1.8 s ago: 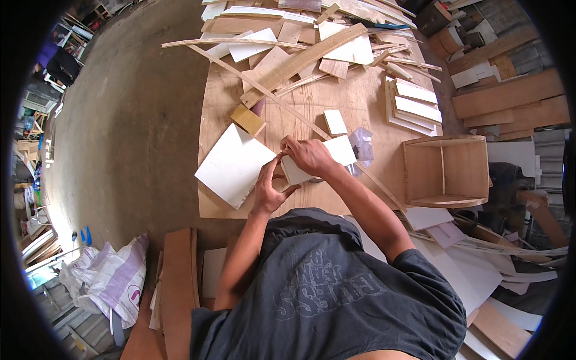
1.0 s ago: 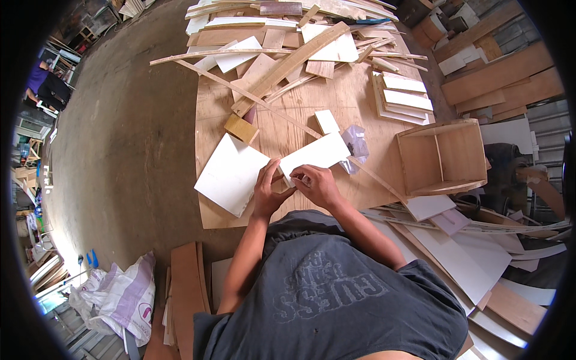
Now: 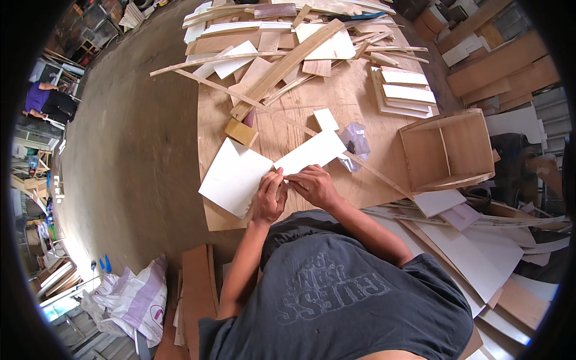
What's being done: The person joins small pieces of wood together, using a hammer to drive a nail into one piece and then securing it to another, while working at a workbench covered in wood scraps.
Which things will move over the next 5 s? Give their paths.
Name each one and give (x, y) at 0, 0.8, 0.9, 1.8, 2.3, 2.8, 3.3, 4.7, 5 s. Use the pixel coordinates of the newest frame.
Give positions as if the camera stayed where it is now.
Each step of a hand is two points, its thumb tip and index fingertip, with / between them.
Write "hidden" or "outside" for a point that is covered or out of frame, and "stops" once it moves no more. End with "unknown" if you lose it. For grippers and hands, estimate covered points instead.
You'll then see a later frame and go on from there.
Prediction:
long white rectangular board: (311, 154) (297, 166) (294, 167) (288, 154) (288, 154) (285, 155) (287, 166) (306, 172) (306, 171)
small white-faced plywood panel: (279, 187) (267, 186) (267, 189) (276, 186) (274, 187) (270, 187) stops
left hand: (287, 186)/(285, 177) (274, 193)/(273, 191) (275, 199)/(273, 196) (267, 190)/(262, 183) (271, 205)/(257, 176) (268, 206)/(248, 178) (280, 198)/(261, 164) (282, 196)/(267, 163) (286, 197)/(269, 163)
right hand: (293, 186)/(289, 176) (296, 179)/(301, 171) (297, 178)/(299, 170) (307, 171)/(303, 173) (306, 183)/(306, 163) (284, 170)/(277, 145) (290, 184)/(287, 155) (298, 188)/(288, 163) (298, 186)/(288, 163)

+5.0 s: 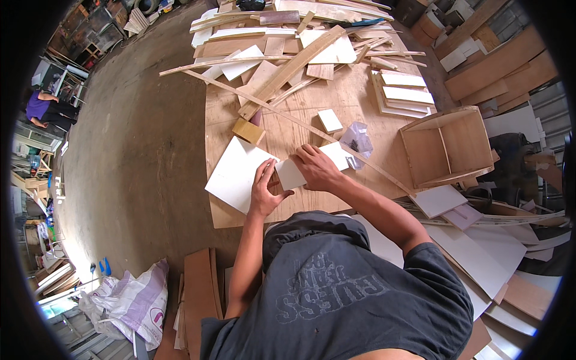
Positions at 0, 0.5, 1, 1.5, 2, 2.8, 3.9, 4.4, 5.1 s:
left hand: (293, 192)/(276, 158) (292, 190)/(280, 159) (289, 192)/(278, 159) (292, 193)/(281, 159) (292, 189)/(280, 158) (296, 193)/(277, 156) (290, 185)/(287, 176) (286, 184)/(283, 173) (286, 185)/(282, 181)
right hand: (304, 182)/(294, 159) (307, 180)/(295, 157) (306, 164)/(305, 146) (307, 169)/(302, 165) (292, 181)/(291, 177) (291, 150)/(291, 147) (296, 181)/(292, 174) (290, 187)/(284, 177) (334, 187)/(334, 179)

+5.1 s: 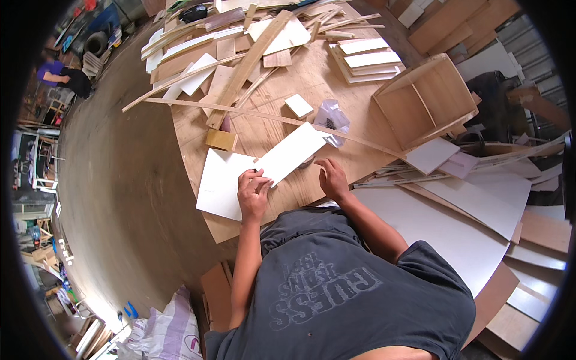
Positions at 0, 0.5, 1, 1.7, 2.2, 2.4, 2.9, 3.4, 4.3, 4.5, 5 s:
claw hammer with wooden handle: (308, 161) (304, 162) (311, 172) (335, 177) (292, 179) (295, 179) (293, 178) (293, 178) (299, 175) (292, 181) (293, 179)
right hand: (321, 171)/(319, 163) (311, 169)/(308, 166) (327, 170)/(319, 157) (339, 186)/(340, 179) (299, 191)/(304, 176) (300, 192)/(303, 176) (298, 191)/(302, 178) (302, 192)/(310, 183) (302, 190)/(306, 178) stops

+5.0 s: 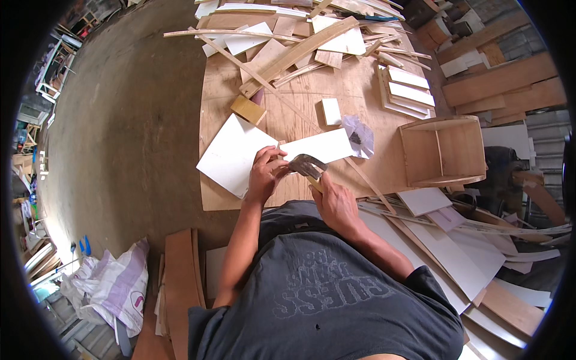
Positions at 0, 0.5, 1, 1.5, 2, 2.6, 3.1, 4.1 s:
long white rectangular board: (316, 148) (319, 149) (290, 160) (289, 161) (290, 165) (291, 162) (299, 157) (320, 156)
small white-faced plywood panel: hidden hidden (290, 183) (290, 183) (277, 173) (275, 171) (282, 161) (282, 171)
claw hammer with wooden handle: (312, 175) (318, 177) (313, 173) (314, 160) (297, 151) (294, 152) (302, 144) (292, 149)
left hand: (288, 171)/(286, 165) (294, 177)/(289, 166) (277, 180)/(273, 176) (281, 183)/(270, 162) (285, 183)/(273, 157) (285, 183)/(268, 151) (294, 183)/(274, 145) (299, 184)/(284, 145)
right hand: (314, 190)/(322, 179) (315, 189)/(325, 183) (310, 188)/(318, 180) (306, 179)/(316, 166) (294, 180)/(296, 151) (290, 181)/(280, 147) (294, 174)/(291, 140) (304, 175)/(299, 141)

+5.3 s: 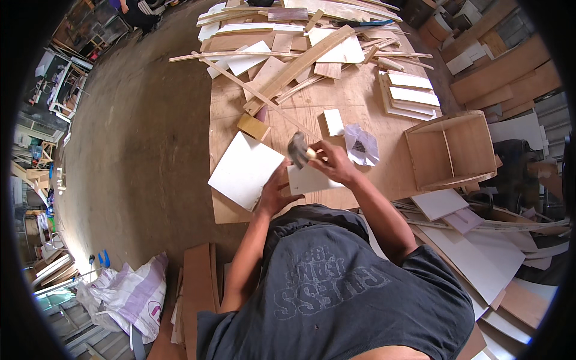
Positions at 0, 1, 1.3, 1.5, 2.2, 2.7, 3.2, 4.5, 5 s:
long white rectangular board: (314, 178) (318, 175) (322, 176) (322, 176) (324, 174) (323, 176) (325, 175) (328, 171) (328, 170)
claw hammer with wooden handle: (305, 152) (358, 168) (362, 173) (363, 171) (363, 171) (363, 174) (373, 180) (315, 193) (315, 189)
left hand: (303, 196)/(288, 161) (305, 196)/(289, 154) (305, 200)/(292, 154) (306, 200)/(294, 156) (302, 197)/(300, 168) stops
right hand: (311, 164)/(310, 148) (344, 175)/(354, 166) (347, 179)/(356, 170) (349, 178)/(358, 169) (349, 177)/(359, 169) (349, 178)/(360, 173) (364, 185)/(362, 183) (305, 199)/(310, 192) (309, 197)/(313, 189)

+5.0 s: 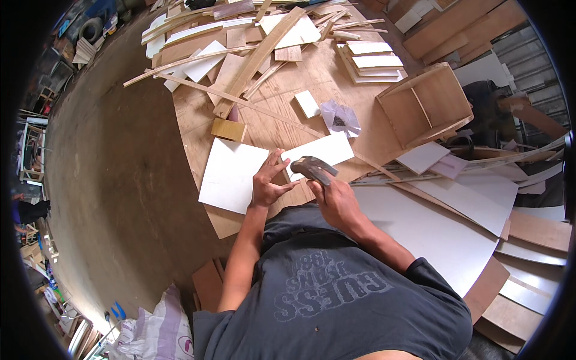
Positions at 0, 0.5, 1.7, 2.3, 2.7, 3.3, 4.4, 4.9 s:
left hand: (297, 182)/(290, 159) (297, 183)/(289, 160) (296, 183)/(287, 160) (296, 182)/(289, 158) (298, 181)/(289, 158) (296, 181)/(289, 157) (301, 183)/(276, 147) (298, 182)/(276, 147)

